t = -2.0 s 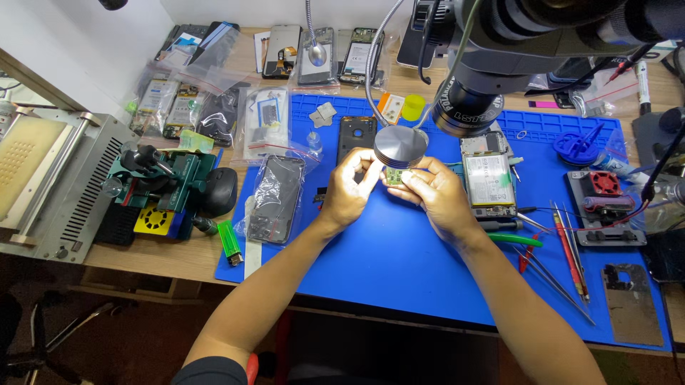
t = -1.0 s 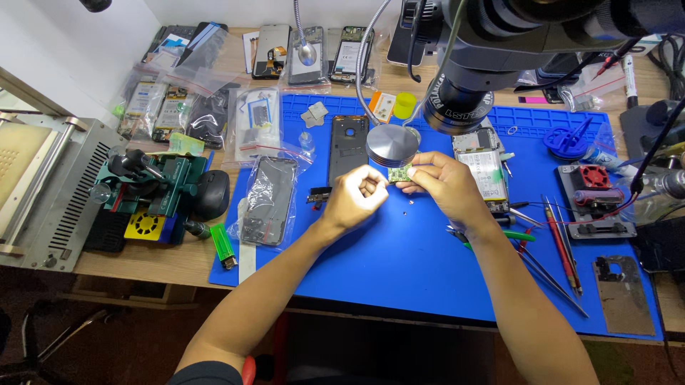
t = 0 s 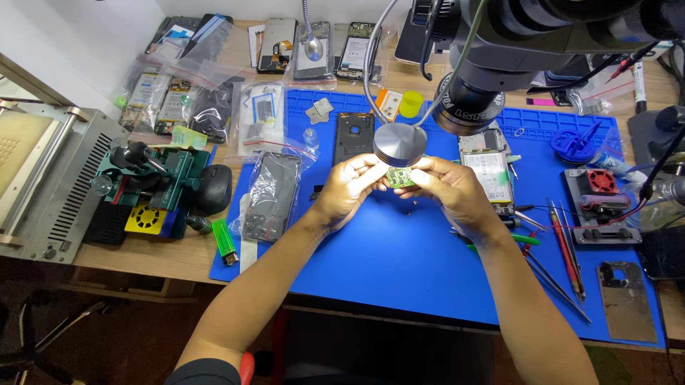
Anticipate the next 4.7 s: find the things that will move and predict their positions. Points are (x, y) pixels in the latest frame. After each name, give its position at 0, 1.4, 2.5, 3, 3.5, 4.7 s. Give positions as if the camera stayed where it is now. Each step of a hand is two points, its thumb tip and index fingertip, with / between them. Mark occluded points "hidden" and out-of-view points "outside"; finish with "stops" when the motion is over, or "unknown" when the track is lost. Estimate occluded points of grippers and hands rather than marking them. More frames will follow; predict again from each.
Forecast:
small green circuit board: (400, 178) (395, 185) (355, 160) (367, 156) (365, 156) (370, 166)
green-handled cutting pliers: (518, 240) (518, 240) (436, 196) (408, 190) (415, 189) (405, 188)
left hand: (382, 168)/(388, 163) (387, 171)/(389, 158) (355, 154)/(351, 150) (369, 156)/(370, 143) (369, 159)/(368, 147) (380, 171)/(378, 147)
right hand: (415, 174)/(405, 170) (406, 181)/(399, 171) (440, 196)/(429, 182) (396, 196)/(400, 189) (419, 196)/(400, 177) (397, 188)/(408, 169)

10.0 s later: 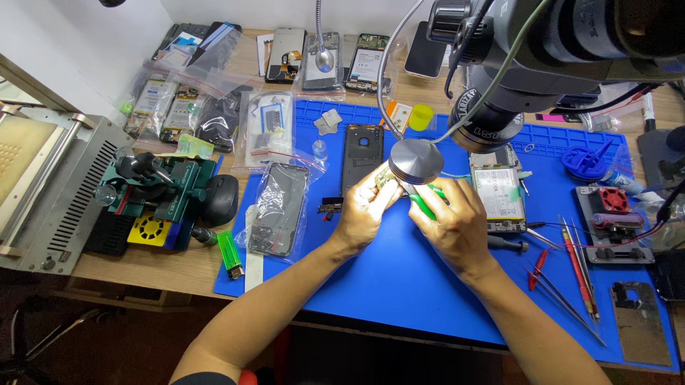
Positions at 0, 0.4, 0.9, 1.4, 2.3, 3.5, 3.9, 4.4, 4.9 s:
left hand: (398, 184)/(398, 157) (397, 184)/(397, 158) (394, 181)/(394, 157) (387, 179)/(388, 157) (387, 179)/(390, 159) (388, 179)/(387, 158) (386, 175)/(383, 156) (393, 176)/(394, 158) (386, 176)/(388, 168)

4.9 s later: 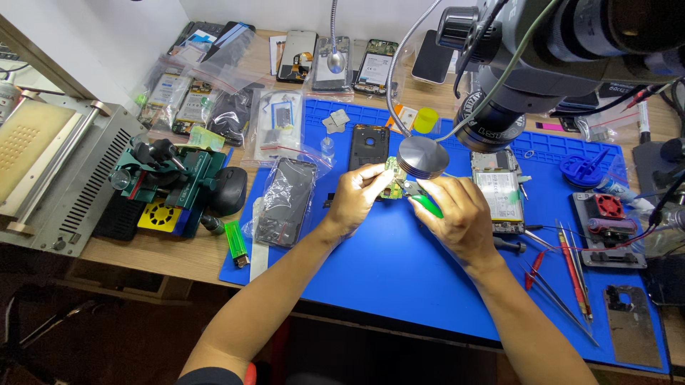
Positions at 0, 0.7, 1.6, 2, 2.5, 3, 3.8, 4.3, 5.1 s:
small green circuit board: (394, 180) (398, 179) (394, 181) (396, 181) (396, 181) (396, 181) (385, 167) (387, 172) (386, 176)
left hand: (391, 175)/(393, 167) (400, 175)/(403, 164) (393, 176)/(397, 165) (396, 174)/(399, 164) (393, 176)/(398, 165) (397, 173)/(398, 163) (393, 172)/(381, 156) (396, 178)/(389, 159) (401, 180)/(399, 150)

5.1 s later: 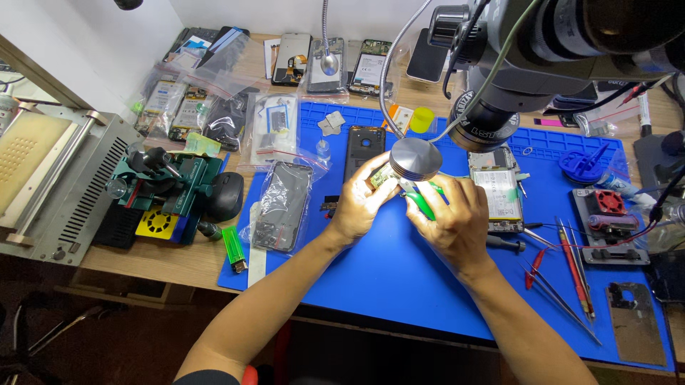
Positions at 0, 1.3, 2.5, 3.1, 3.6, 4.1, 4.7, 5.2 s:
green-handled cutting pliers: (421, 199) (416, 196) (417, 196) (426, 197) (426, 196) (423, 193) (426, 196) (435, 194)
right hand: (407, 198)/(421, 185) (405, 199)/(417, 185) (407, 201)/(419, 185) (413, 198)/(424, 180) (415, 195)/(424, 180) (414, 197)/(420, 182) (413, 198)/(429, 180) (422, 193)/(438, 172)

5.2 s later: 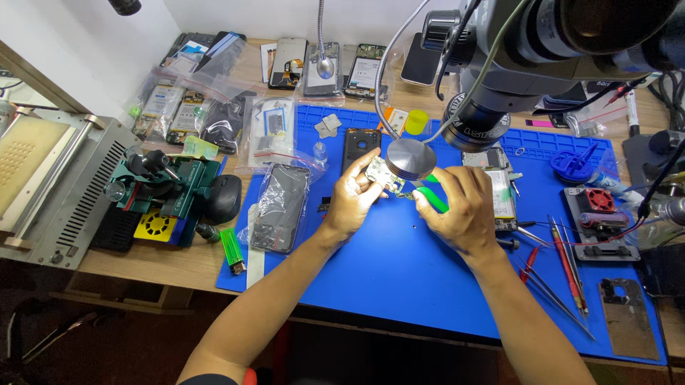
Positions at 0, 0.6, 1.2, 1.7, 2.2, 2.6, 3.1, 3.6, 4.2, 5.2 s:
left hand: (381, 183)/(377, 150) (382, 179)/(376, 154) (382, 181)/(381, 156) (387, 187)/(384, 164) (391, 186)/(386, 162) (393, 186)/(390, 163) (392, 185)/(389, 163) (392, 185)/(390, 165) (390, 185)/(389, 163) (390, 180)/(378, 169)
right hand: (417, 193)/(432, 173) (418, 194)/(431, 175) (406, 198)/(417, 181) (406, 197)/(417, 178) (407, 196)/(418, 183) (406, 196)/(418, 181) (405, 196)/(418, 183) (407, 196)/(417, 183) (406, 194)/(418, 182) (410, 193)/(428, 174)

